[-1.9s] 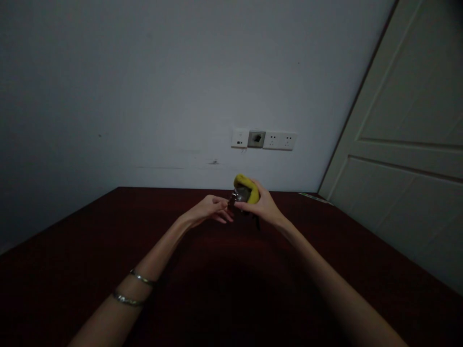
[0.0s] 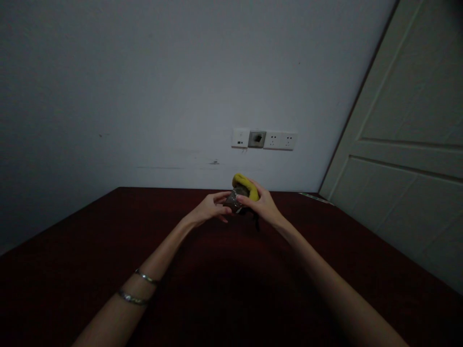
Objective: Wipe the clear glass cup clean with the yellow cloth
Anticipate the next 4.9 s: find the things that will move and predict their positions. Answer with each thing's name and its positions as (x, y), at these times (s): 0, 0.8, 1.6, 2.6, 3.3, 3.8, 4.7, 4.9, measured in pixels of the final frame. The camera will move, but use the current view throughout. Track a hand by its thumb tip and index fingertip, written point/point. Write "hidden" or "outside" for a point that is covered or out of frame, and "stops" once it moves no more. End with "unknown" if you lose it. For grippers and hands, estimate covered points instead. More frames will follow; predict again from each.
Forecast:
yellow cloth: (247, 188) (247, 191) (248, 188) (245, 191) (234, 194) (245, 190) (243, 187) (236, 190)
left hand: (232, 211)/(235, 194) (236, 206)/(238, 197) (231, 211)/(234, 202) (237, 216)/(239, 197) (231, 203)/(234, 206) (232, 210)/(236, 200) (231, 198)/(235, 201) (230, 195)/(234, 203)
right hand: (238, 196)/(238, 178) (249, 180)/(238, 178) (233, 203)/(240, 176) (248, 181)/(237, 181) (227, 215)/(228, 184) (235, 193)/(235, 180) (232, 199)/(236, 175) (225, 217)/(228, 181)

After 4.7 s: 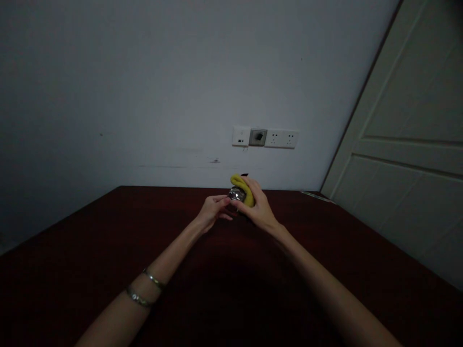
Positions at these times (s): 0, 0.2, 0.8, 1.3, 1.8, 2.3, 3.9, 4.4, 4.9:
clear glass cup: (237, 199) (232, 204) (240, 200) (241, 200) (233, 200) (230, 198) (228, 199) (228, 196) (227, 193)
yellow cloth: (245, 189) (237, 191) (247, 188) (248, 186) (239, 190) (242, 189) (228, 183) (219, 192) (217, 195)
left hand: (233, 200)/(236, 202) (232, 197)/(235, 204) (235, 211)/(238, 196) (244, 215)/(242, 192) (240, 202)/(237, 192) (226, 185)/(242, 202) (220, 183)/(234, 203) unknown
right hand: (234, 201)/(237, 178) (227, 218)/(229, 184) (238, 194)/(239, 180) (245, 191)/(241, 179) (239, 200)/(235, 183) (253, 179)/(246, 174) (234, 202)/(225, 186) (225, 210)/(215, 196) (224, 213)/(214, 199)

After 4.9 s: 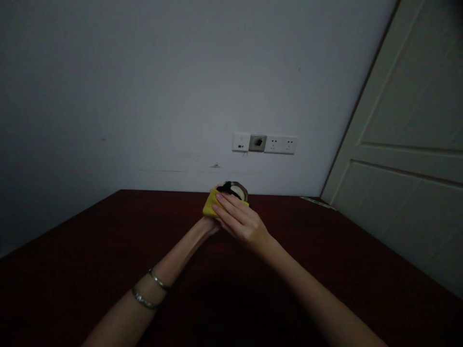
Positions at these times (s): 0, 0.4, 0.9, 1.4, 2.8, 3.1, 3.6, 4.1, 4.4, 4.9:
clear glass cup: (225, 200) (225, 197) (236, 207) (239, 210) (237, 201) (241, 202) (239, 200) (243, 205) (237, 199) (241, 205)
yellow cloth: (215, 202) (237, 191) (242, 191) (252, 199) (249, 201) (250, 201) (250, 200) (252, 200) (246, 202) (250, 200)
right hand: (222, 221)/(212, 207) (241, 209)/(239, 193) (243, 200)/(241, 184) (253, 189)/(251, 190) (250, 195)/(245, 197) (251, 196)/(246, 199) (251, 193)/(245, 195) (254, 193)/(248, 197) (247, 193)/(241, 197) (253, 191)/(246, 197)

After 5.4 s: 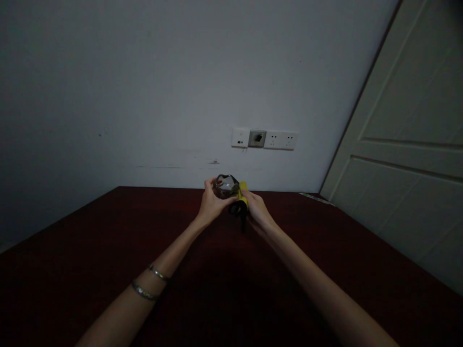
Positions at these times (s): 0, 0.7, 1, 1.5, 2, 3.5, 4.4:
clear glass cup: (226, 187) (234, 196) (238, 201) (229, 197) (226, 193) (260, 217) (312, 234)
yellow cloth: (242, 197) (224, 195) (240, 185) (235, 189) (246, 197) (222, 255) (222, 255)
left hand: (236, 198)/(219, 180) (237, 213)/(235, 193) (241, 218)/(241, 191) (234, 209)/(234, 190) (224, 201)/(228, 185) (262, 235)/(261, 201) (316, 250)/(310, 226)
right hand: (243, 186)/(238, 195) (235, 207)/(223, 195) (248, 194)/(239, 181) (249, 200)/(235, 188) (252, 204)/(241, 193) (267, 235)/(264, 207) (320, 250)/(315, 227)

